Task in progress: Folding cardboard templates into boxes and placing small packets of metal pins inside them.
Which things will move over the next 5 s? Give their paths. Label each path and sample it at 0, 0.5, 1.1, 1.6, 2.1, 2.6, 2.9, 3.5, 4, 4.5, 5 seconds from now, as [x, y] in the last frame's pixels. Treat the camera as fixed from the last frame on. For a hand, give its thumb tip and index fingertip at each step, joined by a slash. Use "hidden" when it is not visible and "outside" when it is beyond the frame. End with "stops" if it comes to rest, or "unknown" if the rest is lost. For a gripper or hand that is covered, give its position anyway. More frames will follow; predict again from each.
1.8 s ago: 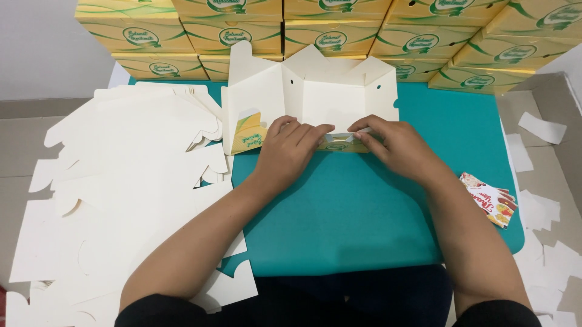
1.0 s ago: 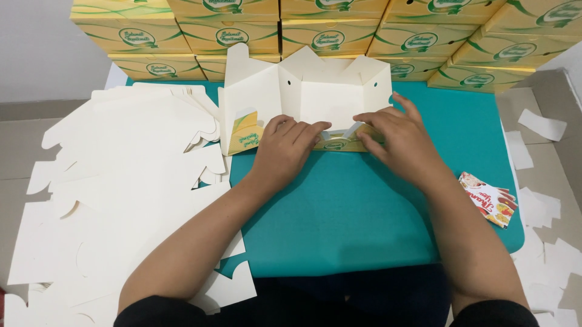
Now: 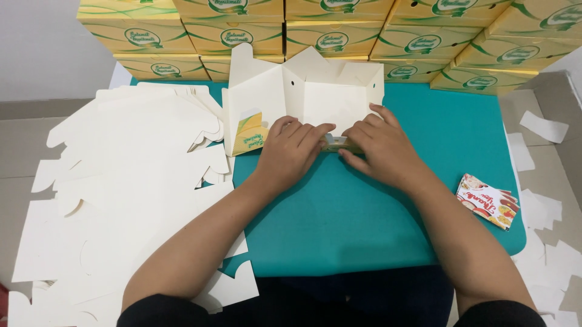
yellow snack box: [320, 107] [319, 105] [319, 103] [321, 103] [336, 140] [356, 170] [356, 162] [343, 104] stops
left hand: [325, 139]/[332, 123] [322, 140]/[339, 116] [332, 148]/[349, 123] [332, 152]/[342, 136] [328, 178]/[329, 174] [278, 162]/[294, 165] [270, 122]/[280, 109] [327, 150]/[328, 116] [318, 137]/[307, 131] [317, 143]/[321, 130] [314, 145]/[321, 134]
right hand: [342, 151]/[346, 137] [343, 146]/[350, 142] [340, 149]/[354, 147] [343, 149]/[353, 146] [422, 88]/[407, 72] [411, 157]/[378, 149] [426, 154]/[434, 134] [340, 147]/[332, 134] [362, 151]/[360, 156] [347, 130]/[344, 127] [346, 134]/[342, 128]

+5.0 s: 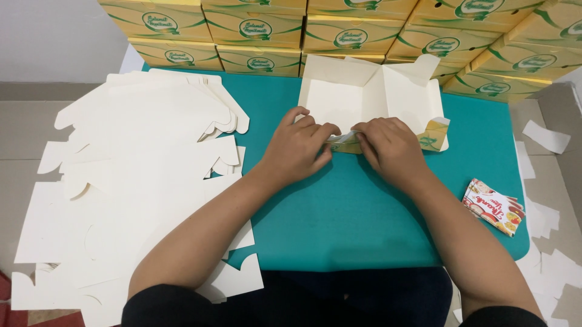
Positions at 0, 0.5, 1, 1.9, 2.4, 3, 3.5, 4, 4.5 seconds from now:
left hand: [326, 142]/[334, 131] [328, 136]/[334, 131] [330, 139]/[332, 134] [317, 145]/[320, 132] [277, 142]/[288, 141] [322, 143]/[327, 134] [325, 144]/[321, 138] [315, 136]/[316, 127] [312, 128]/[315, 117]
right hand: [358, 132]/[355, 127] [361, 134]/[355, 131] [363, 135]/[357, 130] [352, 146]/[349, 142] [352, 145]/[351, 142] [348, 145]/[349, 138] [334, 143]/[331, 132] [341, 138]/[341, 129] [342, 139]/[346, 133]

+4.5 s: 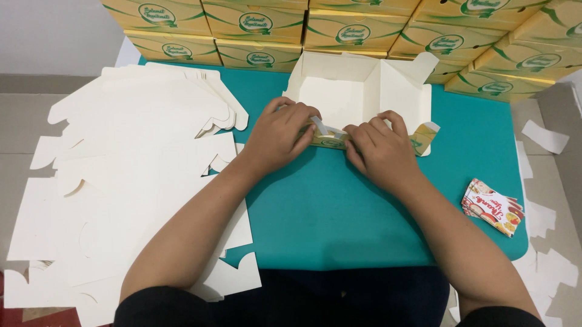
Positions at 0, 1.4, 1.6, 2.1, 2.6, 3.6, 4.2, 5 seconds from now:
yellow snack box: [355, 102] [347, 115] [315, 147] [346, 123] [336, 120] [331, 117] [349, 118] [343, 117]
thank-you card: [491, 207] [491, 207] [491, 207] [491, 207] [491, 207] [482, 196] [350, 140] [331, 133]
left hand: [314, 124]/[317, 114] [232, 67]/[254, 51] [228, 75]/[254, 72] [307, 115]/[312, 99] [296, 97]/[305, 93] [282, 89]/[303, 86] [297, 91]/[316, 94] [298, 96]/[313, 90]
right hand: [344, 136]/[348, 130] [348, 158]/[352, 168] [367, 159]/[362, 173] [387, 109]/[382, 123] [441, 136]/[440, 123] [475, 211]/[475, 208] [362, 149]/[355, 140] [349, 132]/[351, 125]

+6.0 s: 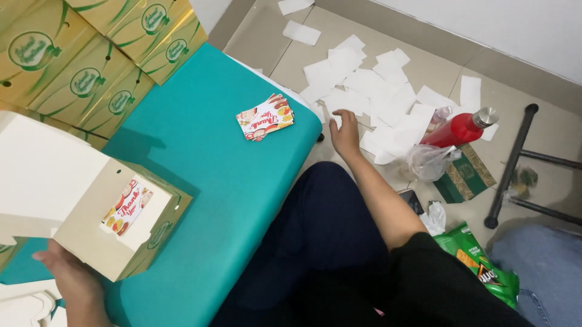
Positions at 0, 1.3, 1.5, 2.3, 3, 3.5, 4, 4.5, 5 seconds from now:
yellow snack box: [105, 213] [110, 210] [105, 216] [96, 223] [121, 212] [144, 196] [105, 211] [89, 227] [101, 225]
left hand: [37, 258]/[70, 225] [31, 263]/[62, 222] [31, 264]/[66, 223] [16, 277]/[70, 226] [58, 255]/[70, 227] [40, 301]/outside [85, 265]/[28, 240] [25, 274]/outside [37, 271]/[2, 243]
right hand: [332, 121]/[335, 113] [167, 217]/[143, 210] [145, 242]/[149, 233] [150, 220]/[167, 202] [118, 125]/[112, 147] [135, 175]/[102, 127] [111, 164]/[91, 127] [116, 185]/[87, 153] [125, 174]/[96, 146]

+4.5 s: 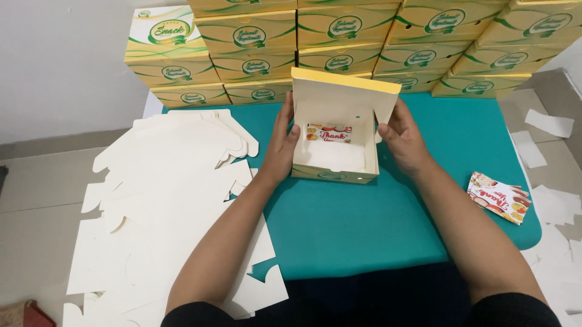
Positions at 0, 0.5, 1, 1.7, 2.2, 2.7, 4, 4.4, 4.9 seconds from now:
yellow snack box: [338, 132] [340, 137] [341, 139] [342, 139] [345, 130] [351, 146] [349, 143] [344, 140] [182, 108]
left hand: [298, 123]/[290, 91] [303, 128]/[296, 94] [301, 128]/[296, 95] [299, 130]/[297, 97] [303, 140]/[307, 111] [336, 179]/[331, 129] [336, 179]/[334, 119] [329, 146]/[294, 117] [220, 173]/[163, 120]
right hand: [381, 125]/[383, 91] [386, 123]/[386, 91] [381, 128]/[384, 94] [378, 133]/[380, 94] [371, 139]/[367, 106] [397, 157]/[376, 101] [379, 167]/[380, 99] [379, 171]/[377, 112] [278, 135]/[260, 93]

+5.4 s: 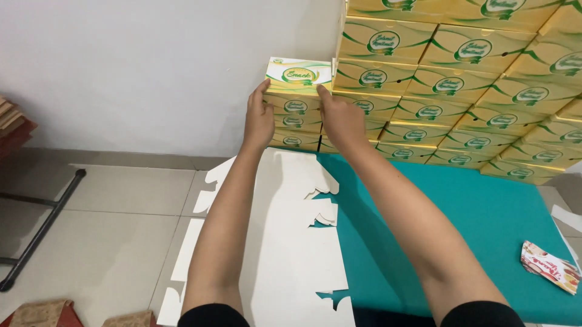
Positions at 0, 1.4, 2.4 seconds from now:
yellow snack box: [298, 82] hidden [341, 109]
flat cardboard box template: [268, 236] [278, 242] [466, 273]
left hand: [269, 106]/[269, 78] [252, 326]/[245, 271] outside
right hand: [324, 104]/[321, 86] [323, 301]/[306, 286] outside

